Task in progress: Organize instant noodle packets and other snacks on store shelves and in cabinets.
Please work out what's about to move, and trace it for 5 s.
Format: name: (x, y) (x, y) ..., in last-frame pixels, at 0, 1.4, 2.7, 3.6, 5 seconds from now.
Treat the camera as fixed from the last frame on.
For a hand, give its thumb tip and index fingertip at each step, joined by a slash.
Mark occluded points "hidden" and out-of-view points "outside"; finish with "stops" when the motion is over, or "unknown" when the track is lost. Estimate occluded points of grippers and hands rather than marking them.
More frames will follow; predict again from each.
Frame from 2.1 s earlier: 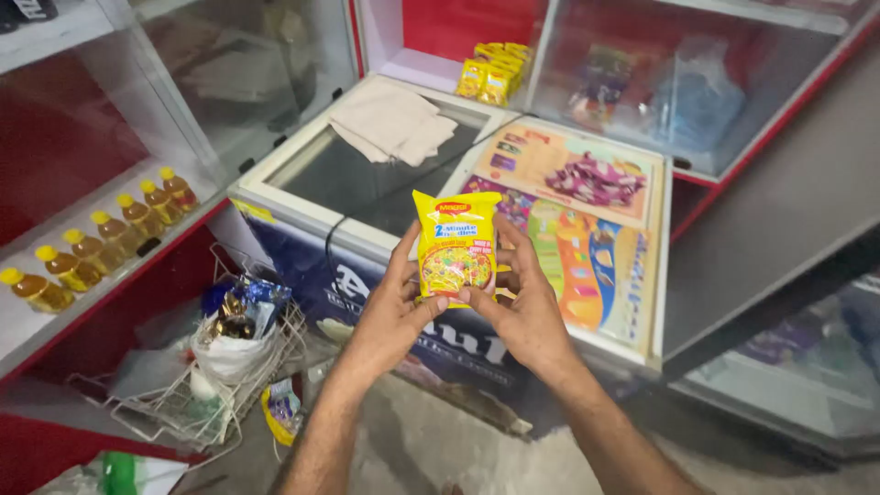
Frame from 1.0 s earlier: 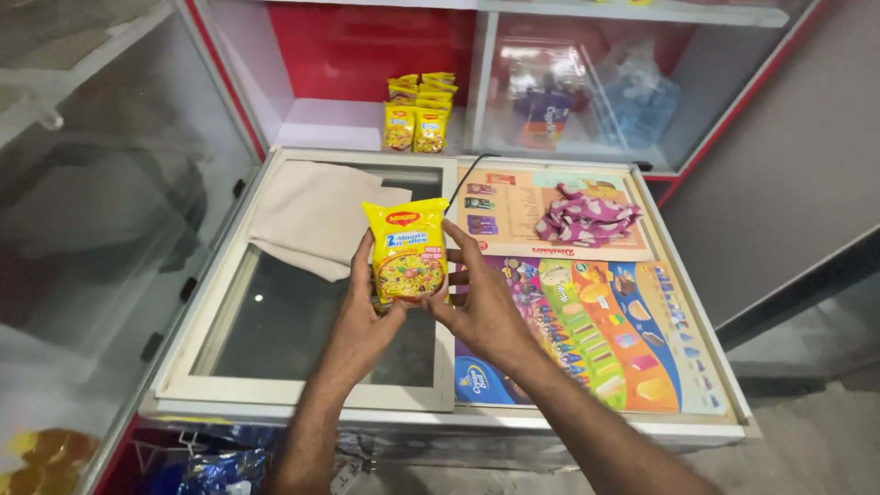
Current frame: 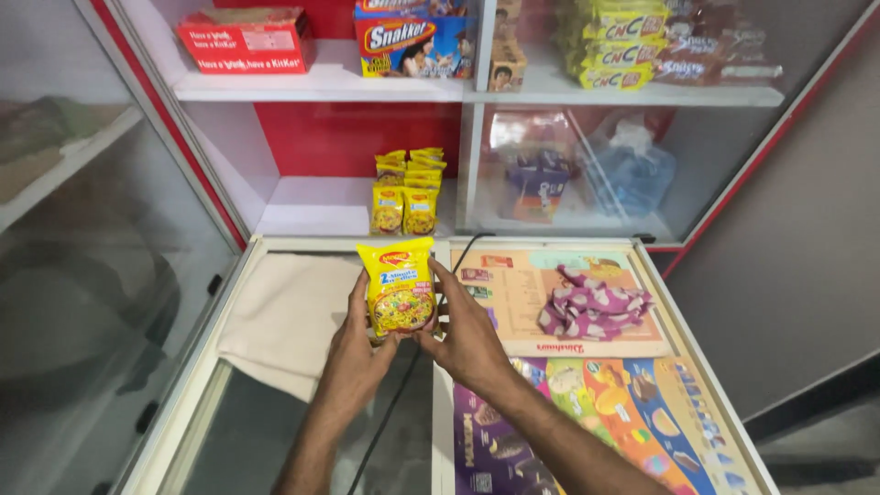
yellow Maggi noodle packet: (400, 287) (396, 194) (371, 206) (373, 215) (366, 212)
left hand: (397, 334)/(364, 269) (394, 231)/(377, 192) (373, 239)/(358, 207) (378, 241)/(359, 209) (361, 238)/(339, 213)
right hand: (415, 334)/(432, 259) (406, 224)/(420, 184) (388, 231)/(376, 208) (386, 236)/(384, 210) (381, 245)/(381, 213)

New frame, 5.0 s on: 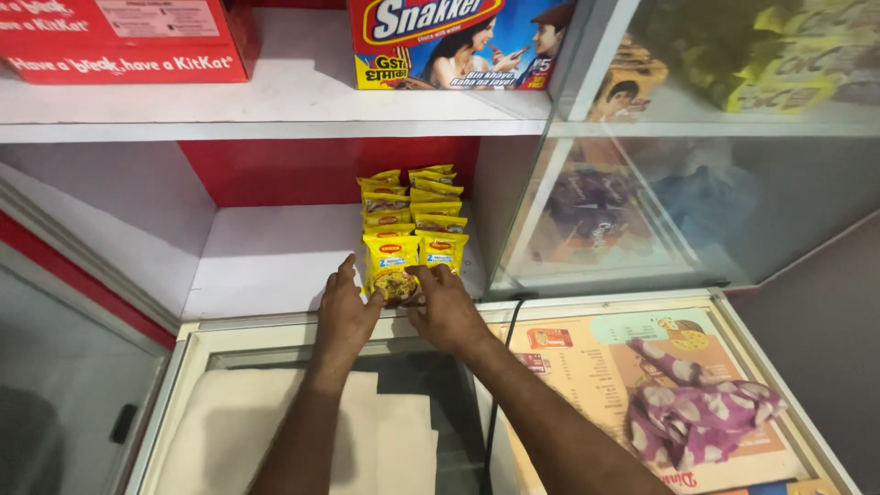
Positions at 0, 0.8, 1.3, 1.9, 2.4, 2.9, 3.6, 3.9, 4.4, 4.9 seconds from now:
yellow Maggi noodle packet: (393, 268) (418, 294) (418, 294) (418, 294) hidden hidden hidden hidden hidden hidden
left hand: (380, 295)/(348, 255) (449, 371)/(426, 318) (466, 445)/(439, 371) outside outside outside outside outside unknown
right hand: (412, 314)/(413, 268) (497, 406)/(504, 338) outside/(547, 420) outside outside outside outside unknown

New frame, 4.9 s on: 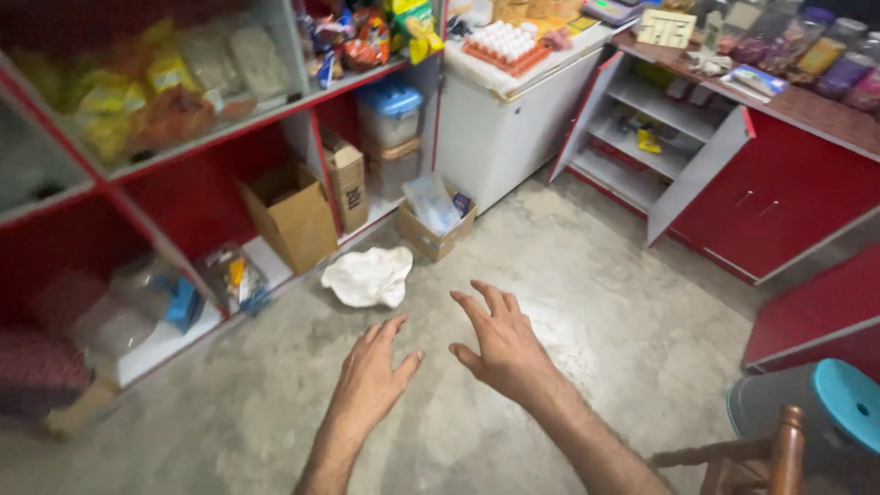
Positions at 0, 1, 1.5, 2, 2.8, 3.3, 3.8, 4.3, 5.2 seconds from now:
left hand: (418, 355)/(400, 316) (497, 204)/(490, 178) (536, 174)/(532, 152) (551, 133)/(552, 116) (620, 105)/(618, 84) (636, 107)/(636, 89) (660, 104)/(662, 88) (674, 106)/(674, 95) (677, 138)/(679, 127)
right hand: (457, 353)/(456, 292) (517, 201)/(527, 169) (559, 168)/(568, 143) (569, 130)/(582, 108) (632, 109)/(656, 86) (647, 98)/(671, 78) (671, 98)/(690, 80) (679, 102)/(692, 87) (683, 142)/(693, 126)

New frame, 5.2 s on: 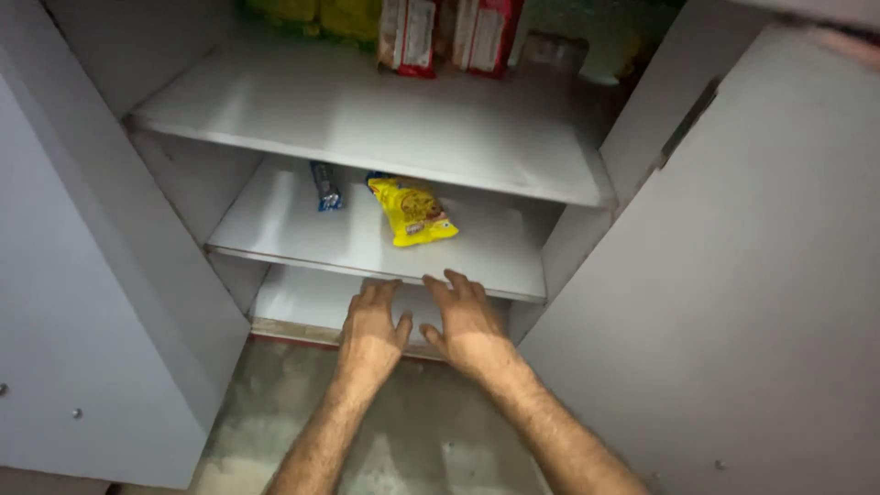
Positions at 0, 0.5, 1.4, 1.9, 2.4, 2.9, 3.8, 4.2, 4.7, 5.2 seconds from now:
yellow Maggi noodle packet: (413, 212) (413, 212) (371, 267) (390, 289) (367, 333) (348, 327) (319, 345) (316, 350) (304, 356) (329, 410)
left hand: (408, 316)/(396, 281) (412, 292)/(403, 263) (394, 289)/(391, 284) (373, 261)/(379, 257) (366, 304)/(386, 292) (344, 302)/(353, 291) (280, 318)/(299, 302) (271, 313)/(288, 293) (264, 300)/(236, 278) (313, 452)/(337, 352)
right hand: (429, 334)/(429, 275) (412, 316)/(419, 270) (393, 309)/(400, 260) (390, 324)/(388, 265) (372, 351)/(365, 296) (367, 329)/(368, 270) (325, 358)/(332, 295) (290, 355)/(312, 313) (289, 423)/(325, 334) (319, 451)/(321, 371)

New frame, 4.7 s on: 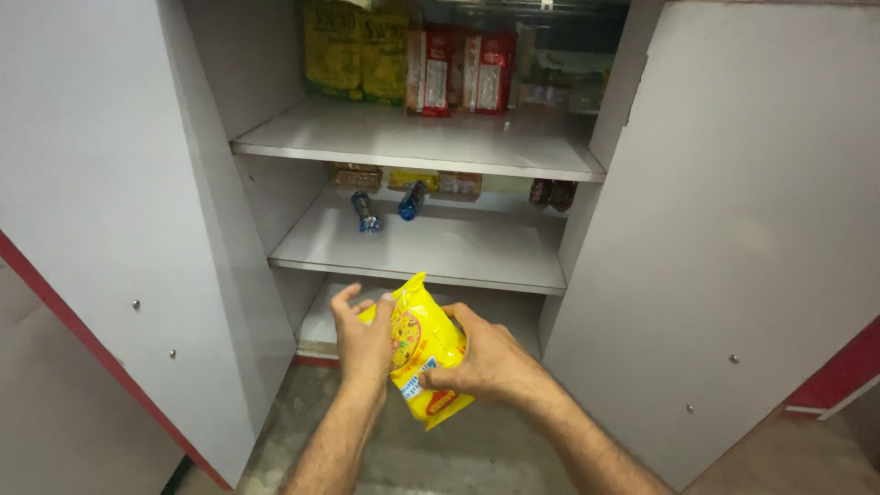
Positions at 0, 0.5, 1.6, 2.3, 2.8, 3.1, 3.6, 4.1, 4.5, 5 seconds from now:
yellow Maggi noodle packet: (418, 351) (450, 389) (448, 349) (460, 263) (477, 240) (474, 210) (516, 56) outside outside hidden
left hand: (388, 298)/(360, 287) (444, 422)/(452, 336) (427, 325)/(433, 333) (451, 230)/(440, 236) (459, 203)/(460, 213) (459, 185)/(458, 196) (482, 18)/(484, 63) outside unknown
right hand: (429, 383)/(443, 318) (454, 413)/(443, 350) (462, 351)/(481, 328) (477, 237)/(462, 248) (492, 205)/(488, 224) (492, 177)/(484, 198) outside/(530, 52) outside unknown

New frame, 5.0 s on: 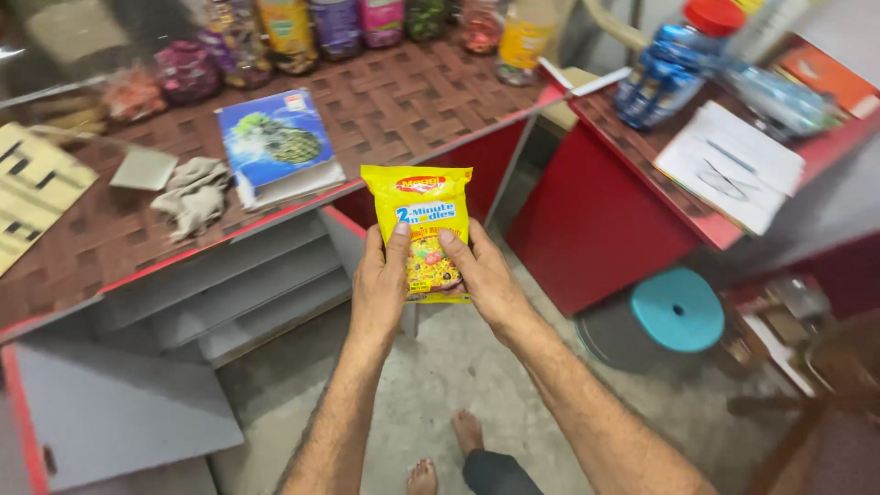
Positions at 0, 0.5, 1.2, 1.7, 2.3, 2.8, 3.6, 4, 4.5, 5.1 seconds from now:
yellow Maggi noodle packet: (424, 234) (522, 281) outside outside outside hidden hidden hidden hidden hidden
left hand: (400, 226)/(406, 232) (507, 272)/(505, 268) outside/(805, 488) outside outside unknown
right hand: (446, 234)/(436, 234) (545, 299)/(540, 274) outside outside outside unknown

